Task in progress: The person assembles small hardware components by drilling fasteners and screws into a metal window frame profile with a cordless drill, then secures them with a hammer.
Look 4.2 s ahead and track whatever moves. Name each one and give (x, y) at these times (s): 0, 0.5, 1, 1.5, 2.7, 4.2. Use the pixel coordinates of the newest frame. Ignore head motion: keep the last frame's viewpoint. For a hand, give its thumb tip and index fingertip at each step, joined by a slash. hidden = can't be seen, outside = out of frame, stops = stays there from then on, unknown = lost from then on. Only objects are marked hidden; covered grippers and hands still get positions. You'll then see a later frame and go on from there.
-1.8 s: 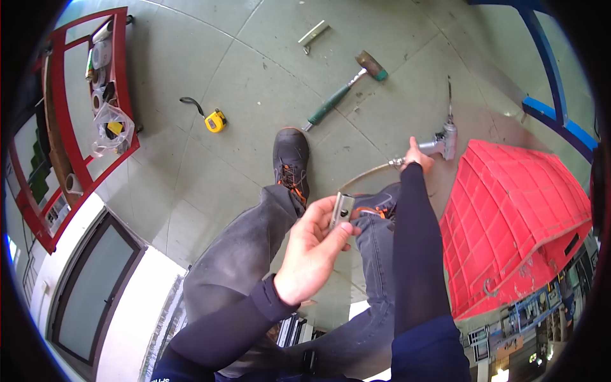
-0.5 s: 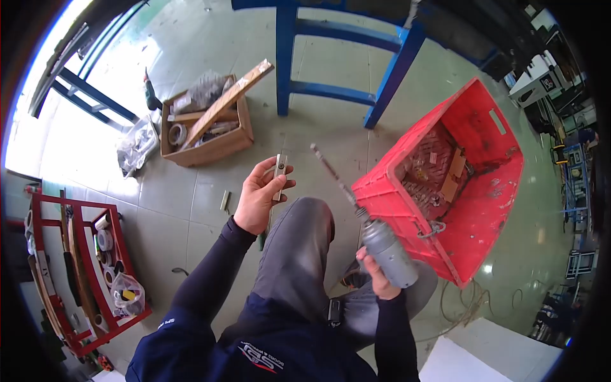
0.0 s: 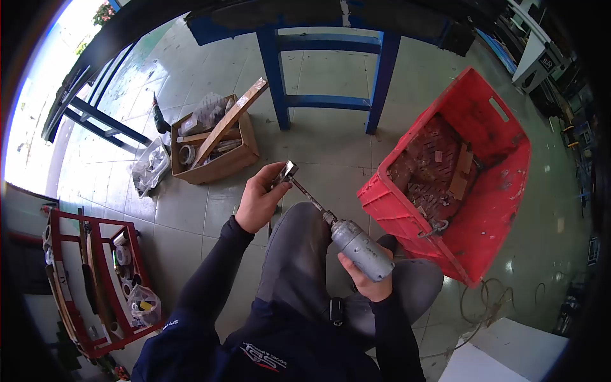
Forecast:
silver pneumatic drill: (360, 248) (381, 283) (513, 215) (507, 189) (505, 191) (528, 198)
small metal corner connector: (284, 174) (336, 147) (515, 33) (511, 31) (515, 27) hidden
left hand: (287, 183)/(287, 166) (332, 159)/(338, 131) (499, 21)/(517, 17) (495, 25)/(513, 18) (495, 24)/(508, 13) (503, 35)/(483, 0)
right hand: (341, 258)/(349, 250) (367, 278)/(383, 258) (493, 199)/(506, 198) (490, 172)/(505, 178) (486, 175)/(503, 176) (501, 189)/(511, 176)

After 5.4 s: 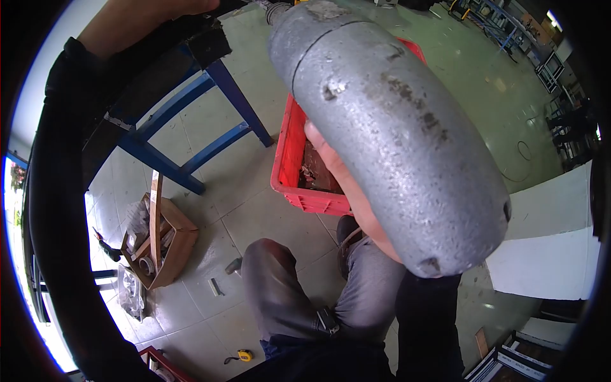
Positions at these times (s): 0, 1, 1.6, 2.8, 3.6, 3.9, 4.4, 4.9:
silver pneumatic drill: (387, 134) (386, 134) (390, 133) (376, 143) (395, 129) (395, 129) (403, 124) (397, 124)
right hand: (307, 156)/(339, 113) (304, 146)/(329, 111) (306, 148)/(324, 116) (307, 160)/(333, 114) (318, 146)/(333, 108) (318, 142)/(328, 110) (324, 138)/(325, 104) (324, 136)/(327, 106)

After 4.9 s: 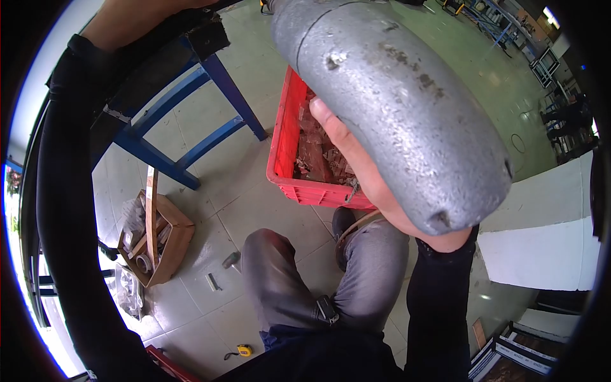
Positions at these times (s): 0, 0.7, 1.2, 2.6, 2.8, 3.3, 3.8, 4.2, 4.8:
silver pneumatic drill: (393, 107) (397, 99) (399, 96) (298, 245) (293, 256) (312, 239) (299, 223) (281, 233) (275, 245)
small metal corner connector: hidden hidden hidden (199, 175) (196, 197) (196, 243) (233, 300) (237, 295) (230, 290)
left hand: outside outside outside (198, 185)/(196, 172) (194, 204)/(195, 194) (186, 241)/(194, 234) (227, 297)/(231, 296) (235, 294)/(237, 294) (232, 289)/(229, 293)
right hand: (325, 119)/(328, 91) (329, 122)/(327, 91) (329, 113)/(332, 83) (293, 257)/(290, 235) (294, 266)/(284, 243) (277, 260)/(279, 250) (279, 241)/(287, 235) (281, 249)/(275, 230) (266, 236)/(267, 227)

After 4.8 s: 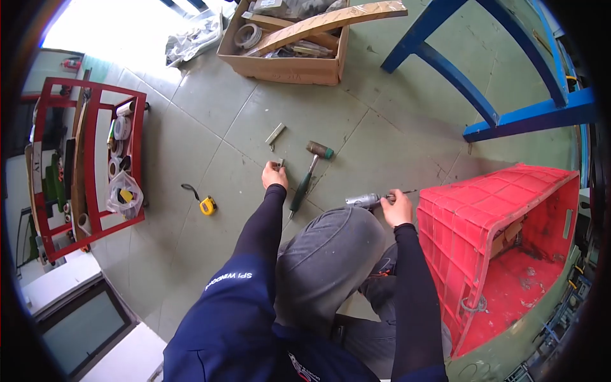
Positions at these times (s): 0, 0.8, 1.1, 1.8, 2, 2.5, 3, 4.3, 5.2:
teal cordless drill: outside outside outside outside outside (126, 28) (49, 281) outside outside
left hand: (282, 167)/(275, 165) (309, 273)/(275, 236) (148, 324)/(127, 271) (163, 74)/(163, 92) (158, 57)/(161, 74) (101, 74)/(112, 79) (81, 108)/(91, 131) unknown
right hand: (382, 199)/(391, 193) (417, 276)/(428, 250) (424, 336)/(437, 309) outside outside (121, 38)/(136, 23) unknown

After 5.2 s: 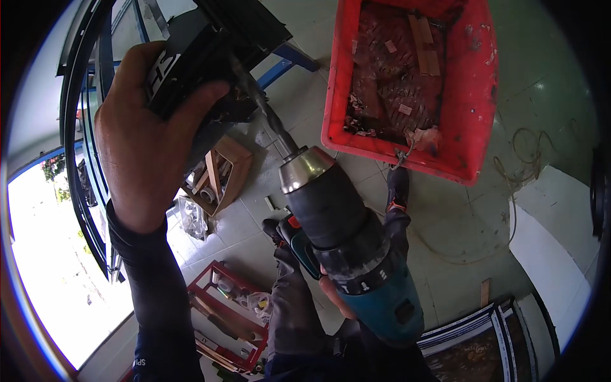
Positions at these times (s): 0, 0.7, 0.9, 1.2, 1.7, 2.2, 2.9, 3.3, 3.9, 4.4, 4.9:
teal cordless drill: (358, 263) (377, 261) (383, 261) (400, 255) (428, 250) (366, 284) (298, 258) (281, 255) (297, 266) (325, 280) (303, 274)
left hand: (213, 89)/(175, 51) (227, 93)/(177, 52) (226, 91)/(177, 55) (223, 90)/(179, 55) (210, 83)/(172, 53) (219, 104)/(170, 50) (220, 99)/(170, 49) (228, 106)/(166, 47) (239, 106)/(165, 45) (249, 117)/(163, 47) (227, 99)/(168, 46)
right hand: (308, 236)/(314, 237) (338, 250)/(343, 254) (345, 252)/(349, 256) (365, 245)/(365, 247) (397, 228)/(390, 226) (336, 247)/(339, 229) (284, 246)/(288, 224) (277, 243)/(281, 223) (288, 258)/(298, 237) (307, 265)/(314, 235) (291, 263)/(299, 241)

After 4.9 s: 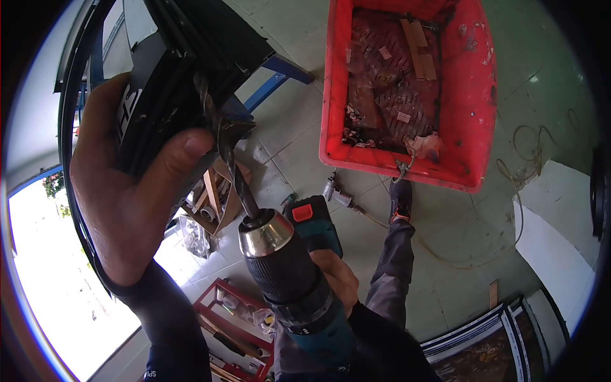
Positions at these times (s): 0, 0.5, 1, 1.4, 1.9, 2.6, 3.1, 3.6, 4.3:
teal cordless drill: (304, 301) (259, 276) (221, 264) (221, 264) (232, 270) (265, 283) (361, 283) (331, 318) (248, 284)
left hand: (201, 134)/(140, 75) (183, 138)/(150, 78) (157, 152)/(154, 108) (153, 148)/(149, 108) (147, 145)/(139, 92) (152, 148)/(141, 97) (170, 89)/(130, 11) (175, 181)/(130, 108) (167, 168)/(144, 126)
right hand: (291, 290)/(298, 269) (250, 278)/(257, 253) (219, 261)/(231, 244) (219, 261)/(230, 245) (226, 270)/(237, 251) (259, 292)/(271, 261) (332, 298)/(345, 276) (318, 321)/(324, 297) (237, 286)/(240, 268)

